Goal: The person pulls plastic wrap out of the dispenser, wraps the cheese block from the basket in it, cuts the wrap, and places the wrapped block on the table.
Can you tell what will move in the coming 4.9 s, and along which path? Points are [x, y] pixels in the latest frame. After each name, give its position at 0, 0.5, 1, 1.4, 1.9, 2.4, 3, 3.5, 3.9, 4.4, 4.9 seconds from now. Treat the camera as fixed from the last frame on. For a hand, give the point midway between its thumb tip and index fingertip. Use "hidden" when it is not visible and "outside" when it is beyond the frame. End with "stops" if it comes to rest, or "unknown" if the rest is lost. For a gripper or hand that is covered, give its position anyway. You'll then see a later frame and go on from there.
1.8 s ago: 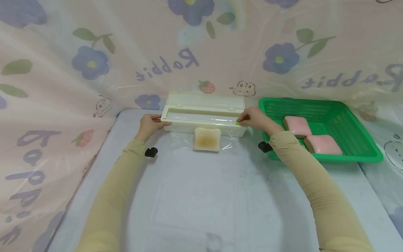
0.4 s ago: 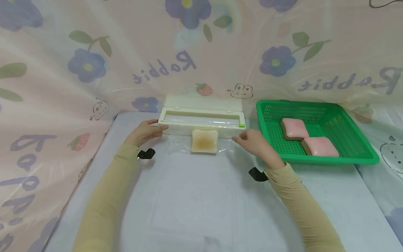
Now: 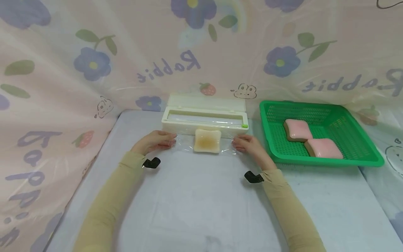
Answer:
white cheese block in plastic wrap: [207, 141] [207, 141] [209, 145] [208, 163] stops
left hand: [175, 138] [183, 137] [181, 143] [180, 157] [174, 163] [191, 166] [193, 157] [200, 158] stops
right hand: [236, 139] [233, 139] [236, 144] [239, 166] [240, 151] [230, 151] [231, 173] [220, 189] [206, 194] [207, 193] [211, 189]

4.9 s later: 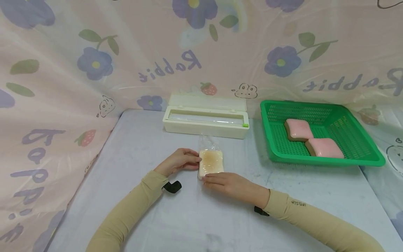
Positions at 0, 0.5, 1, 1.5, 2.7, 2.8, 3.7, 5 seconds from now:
left hand: [202, 159] [202, 159] [202, 159] [202, 159] [201, 157] [201, 157] [201, 157] [200, 151]
right hand: [212, 188] [212, 173] [214, 168] [215, 165] [212, 193] [211, 191] [208, 180] [231, 164]

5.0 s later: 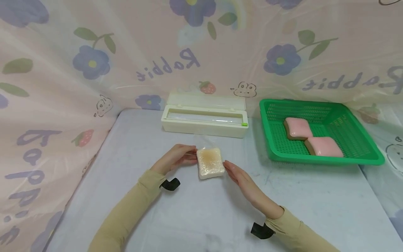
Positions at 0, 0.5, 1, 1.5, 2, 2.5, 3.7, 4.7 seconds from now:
left hand: [198, 151] [198, 169] [195, 142] [203, 139] [200, 154] [203, 157] stops
right hand: [230, 164] [227, 143] [235, 153] [229, 172] [232, 152] [228, 173] [219, 190] [220, 159]

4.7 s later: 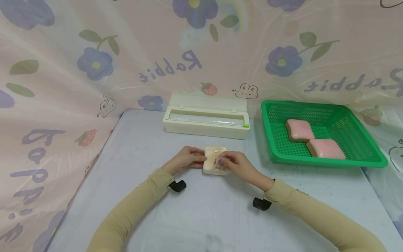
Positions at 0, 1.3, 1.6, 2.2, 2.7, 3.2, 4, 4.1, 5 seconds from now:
white cheese block in plastic wrap: [215, 160] [216, 160] [216, 160] [216, 159] [216, 159] [216, 158] [216, 155] [211, 156] [156, 144]
left hand: [207, 157] [207, 157] [207, 156] [207, 156] [207, 156] [207, 155] [208, 155] [204, 156] [146, 144]
right hand: [221, 160] [222, 155] [227, 152] [213, 168] [210, 164] [212, 163] [223, 147] [220, 148] [173, 154]

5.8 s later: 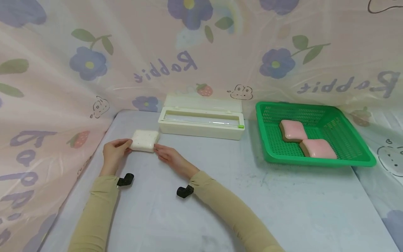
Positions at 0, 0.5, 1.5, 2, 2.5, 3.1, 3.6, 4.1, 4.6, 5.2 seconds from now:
clear plastic wrap sheet: [201, 120] [201, 120] [201, 121] [201, 121] [201, 121] [201, 120] [200, 119] [201, 116] [201, 114] [201, 112]
left hand: [130, 141] [137, 128] [172, 116] [173, 119] [173, 117] [175, 117] [173, 114] [170, 109] [169, 104] [166, 95]
right hand: [158, 149] [188, 139] [233, 124] [233, 126] [232, 124] [231, 123] [232, 120] [235, 114] [238, 110] [241, 103]

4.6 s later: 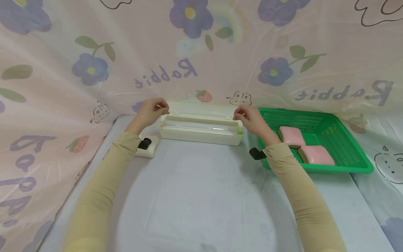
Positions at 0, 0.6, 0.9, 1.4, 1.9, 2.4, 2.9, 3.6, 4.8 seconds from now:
clear plastic wrap sheet: [201, 120] [201, 117] [201, 116] [200, 114] [200, 110] [201, 111] [199, 131] [197, 163] [198, 167]
left hand: [169, 109] [166, 100] [164, 98] [160, 92] [157, 86] [153, 87] [144, 126] [150, 199] [155, 196]
right hand: [237, 115] [240, 109] [242, 106] [245, 100] [249, 95] [253, 98] [252, 135] [240, 202] [236, 217]

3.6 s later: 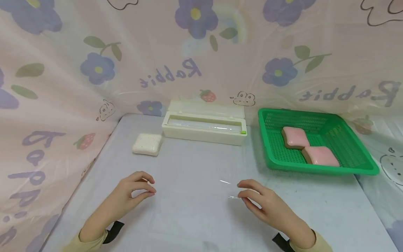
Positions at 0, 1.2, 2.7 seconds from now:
right hand: [243, 201] [239, 216] [308, 126]

